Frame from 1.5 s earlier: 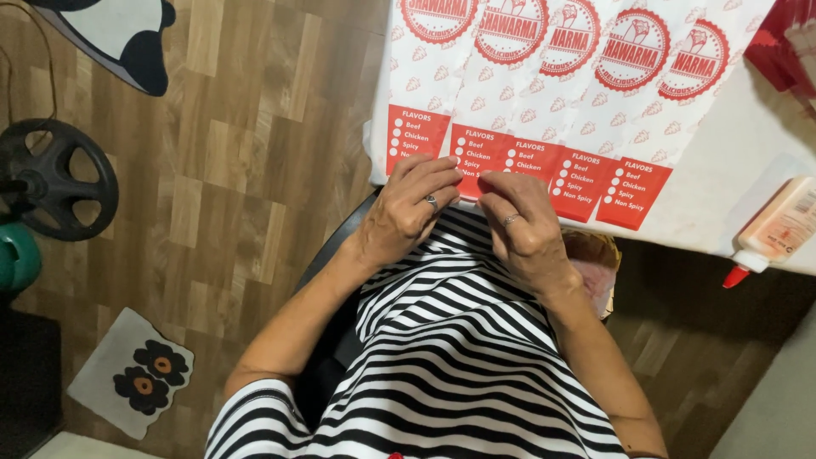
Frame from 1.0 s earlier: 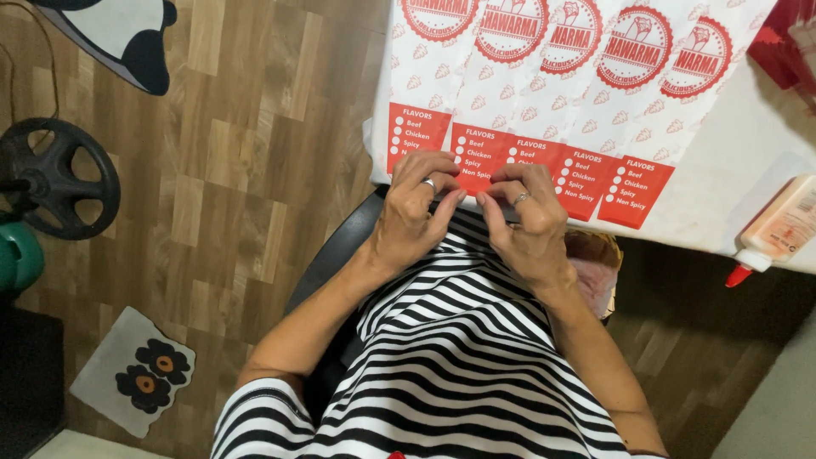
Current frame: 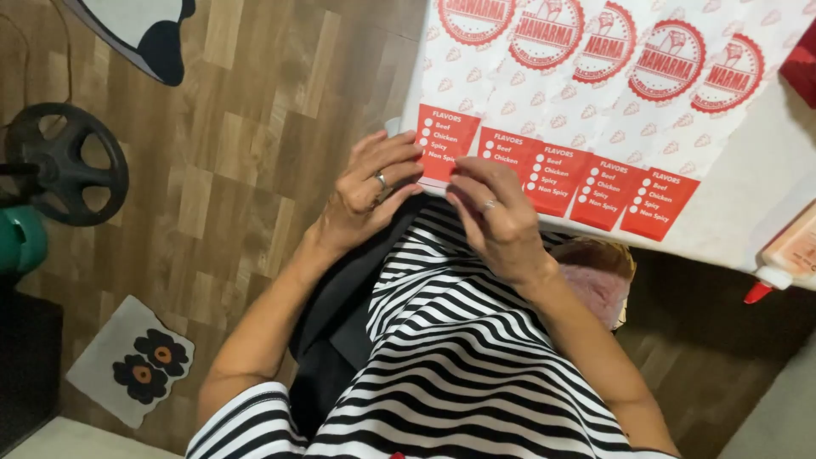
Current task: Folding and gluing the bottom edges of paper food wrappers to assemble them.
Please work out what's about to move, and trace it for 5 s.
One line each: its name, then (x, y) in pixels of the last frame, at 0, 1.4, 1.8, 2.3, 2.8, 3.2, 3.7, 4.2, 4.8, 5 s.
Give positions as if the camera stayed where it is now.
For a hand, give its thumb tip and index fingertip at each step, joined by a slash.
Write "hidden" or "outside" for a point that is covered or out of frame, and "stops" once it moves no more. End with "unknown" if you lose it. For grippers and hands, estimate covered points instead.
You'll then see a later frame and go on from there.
glue bottle with red nozzle: (793, 252) (793, 252) (793, 252) (793, 252) (793, 252) outside (806, 245) (722, 257) (705, 257) (746, 272)
left hand: (425, 188)/(423, 174) (425, 172)/(415, 175) (423, 168)/(413, 167) (443, 183)/(452, 186) (486, 188)/(483, 178) (516, 191)/(530, 189) (659, 214)/(647, 211) (635, 239)/(643, 216) (635, 237)/(645, 213) (652, 240)/(644, 214)
right hand: (449, 192)/(451, 178) (445, 175)/(453, 183) (454, 181)/(455, 181) (534, 176)/(535, 165) (504, 200)/(509, 186) (807, 229)/outside (813, 251)/outside (718, 270)/(773, 265) (700, 265)/(755, 265) (740, 278)/(792, 287)

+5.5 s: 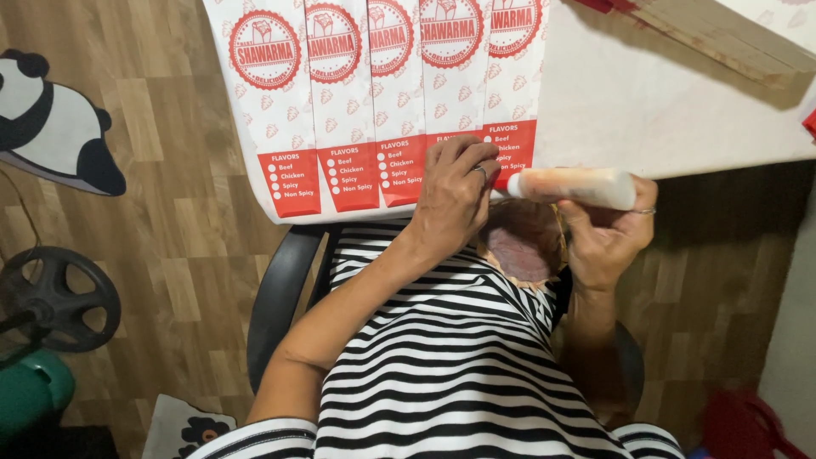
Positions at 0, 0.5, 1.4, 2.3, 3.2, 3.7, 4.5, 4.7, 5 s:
glue bottle with red nozzle: (571, 186) (567, 186) (527, 188) (506, 189) (462, 187) (502, 183) (497, 185) (453, 182) (420, 185)
left hand: (495, 172)/(496, 171) (489, 170)/(496, 165) (446, 211)/(443, 186) (436, 186)/(443, 185) (394, 216)/(393, 190) (398, 200)/(392, 190) (351, 189)/(349, 188) (346, 206)/(337, 197) (335, 199)/(336, 197)
right hand: (571, 194)/(616, 182) (567, 199)/(613, 182) (521, 201)/(564, 179) (504, 199)/(545, 179) (465, 200)/(495, 173) (502, 197)/(539, 170) (498, 196)/(535, 171) (458, 195)/(494, 169) (428, 197)/(461, 171)

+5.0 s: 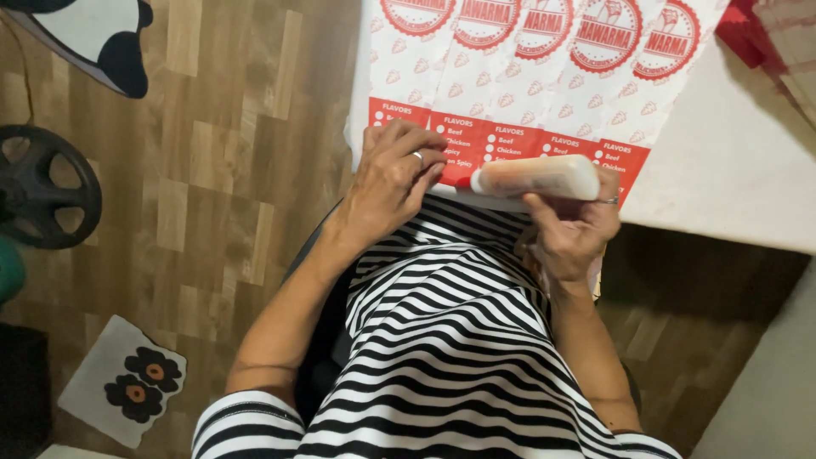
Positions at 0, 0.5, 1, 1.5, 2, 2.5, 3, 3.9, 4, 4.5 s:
glue bottle with red nozzle: (535, 177) (538, 180) (527, 178) (515, 179) (568, 184) (467, 161) (465, 155) (479, 160) (505, 159) (771, 204)
left hand: (445, 166)/(445, 164) (442, 182)/(443, 163) (443, 187)/(445, 162) (433, 170)/(444, 163) (410, 149)/(416, 147) (382, 180)/(382, 146) (383, 177)/(380, 146) (353, 146)/(382, 147) (357, 144)/(383, 147) (523, 170)/(532, 163)
right hand: (532, 192)/(574, 175) (535, 195)/(578, 176) (519, 193)/(563, 173) (509, 191)/(553, 173) (562, 202)/(606, 189) (468, 177)/(506, 149) (462, 172)/(495, 141) (478, 176)/(517, 151) (515, 176)/(547, 154) (796, 195)/(799, 203)

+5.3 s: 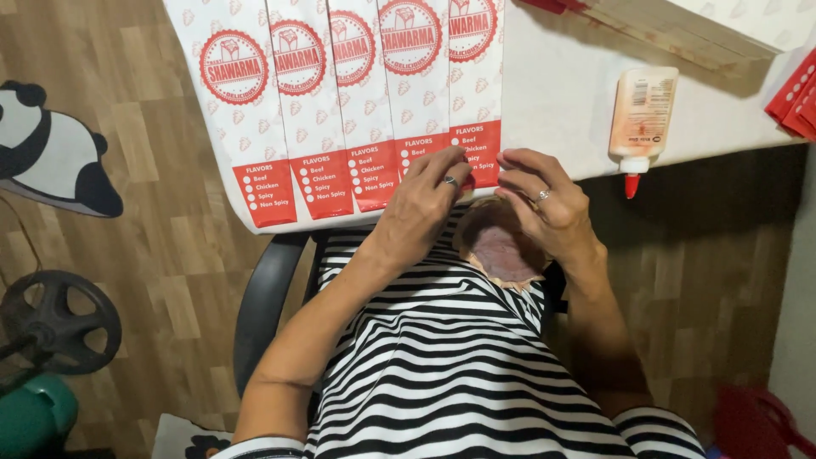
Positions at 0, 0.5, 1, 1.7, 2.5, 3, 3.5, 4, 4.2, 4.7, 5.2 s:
left hand: (467, 180)/(469, 168) (471, 186)/(467, 173) (472, 184)/(468, 182) (473, 190)/(470, 186) (472, 186)/(465, 186) (477, 182)/(466, 185) (476, 189)/(465, 178) (498, 180)/(468, 175) (487, 187)/(467, 179) (481, 188)/(466, 182) (479, 187)/(467, 180)
right hand: (498, 186)/(498, 176) (493, 185)/(495, 178) (499, 180)/(498, 179) (507, 184)/(503, 183) (496, 176)/(510, 173) (502, 168)/(510, 166) (504, 166)/(510, 164) (502, 169)/(511, 165) (509, 166)/(511, 163) (511, 162)/(516, 162) (489, 171)/(516, 161)

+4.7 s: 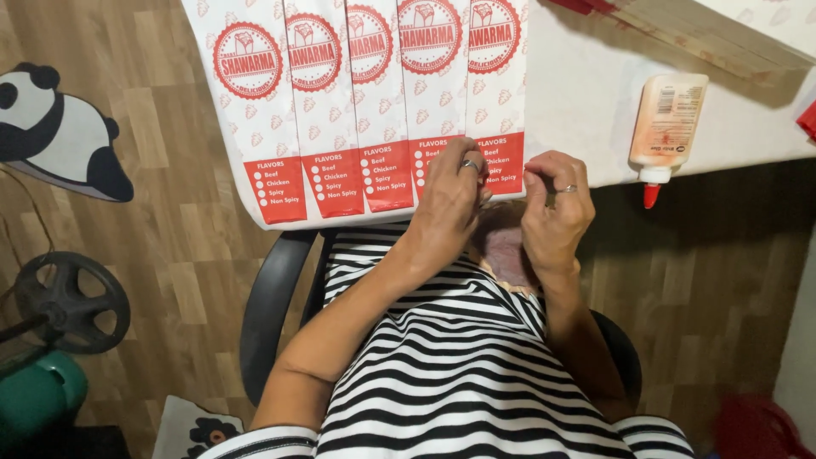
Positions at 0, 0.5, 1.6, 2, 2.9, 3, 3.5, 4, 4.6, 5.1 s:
left hand: (494, 192)/(479, 185) (492, 191)/(480, 184) (425, 200)/(423, 194) (421, 199)/(418, 199) (423, 206)/(419, 199) (424, 204)/(419, 196) (427, 193)/(420, 199) (427, 193)/(422, 190) (436, 194)/(419, 187) (424, 189)/(420, 185)
right hand: (526, 167)/(531, 167) (503, 175)/(531, 167) (449, 200)/(444, 193) (447, 198)/(445, 194) (461, 204)/(461, 204) (459, 202)/(461, 201) (456, 192)/(466, 195) (437, 189)/(449, 179) (454, 189)/(458, 184) (452, 188)/(456, 181)

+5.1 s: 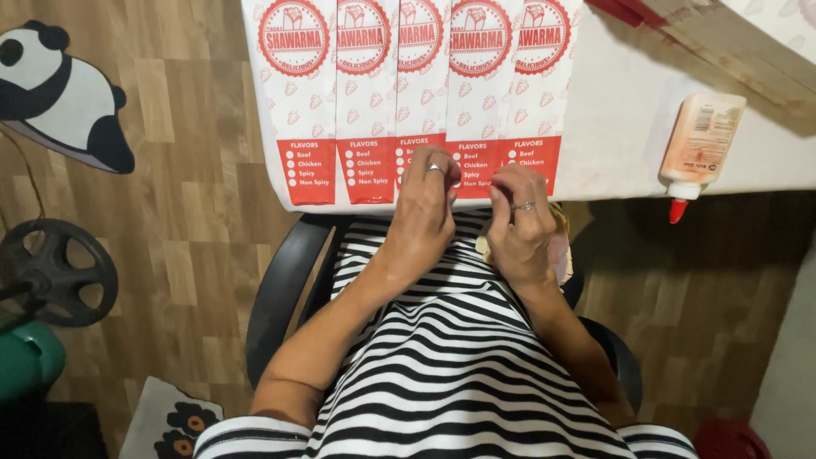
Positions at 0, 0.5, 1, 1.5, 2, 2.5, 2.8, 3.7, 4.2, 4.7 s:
left hand: (459, 185)/(457, 179) (457, 189)/(458, 178) (477, 189)/(461, 180) (458, 189)/(463, 183) (404, 202)/(403, 191) (399, 198)/(397, 196) (396, 195)/(393, 193) (406, 191)/(397, 199) (405, 193)/(400, 195) (397, 195)/(396, 183)
right hand: (492, 185)/(495, 178) (493, 187)/(496, 177) (494, 187)/(496, 179) (478, 185)/(489, 171) (429, 204)/(427, 187) (427, 201)/(427, 191) (427, 199)/(427, 192) (437, 193)/(445, 197) (436, 191)/(444, 195) (434, 187)/(438, 182)

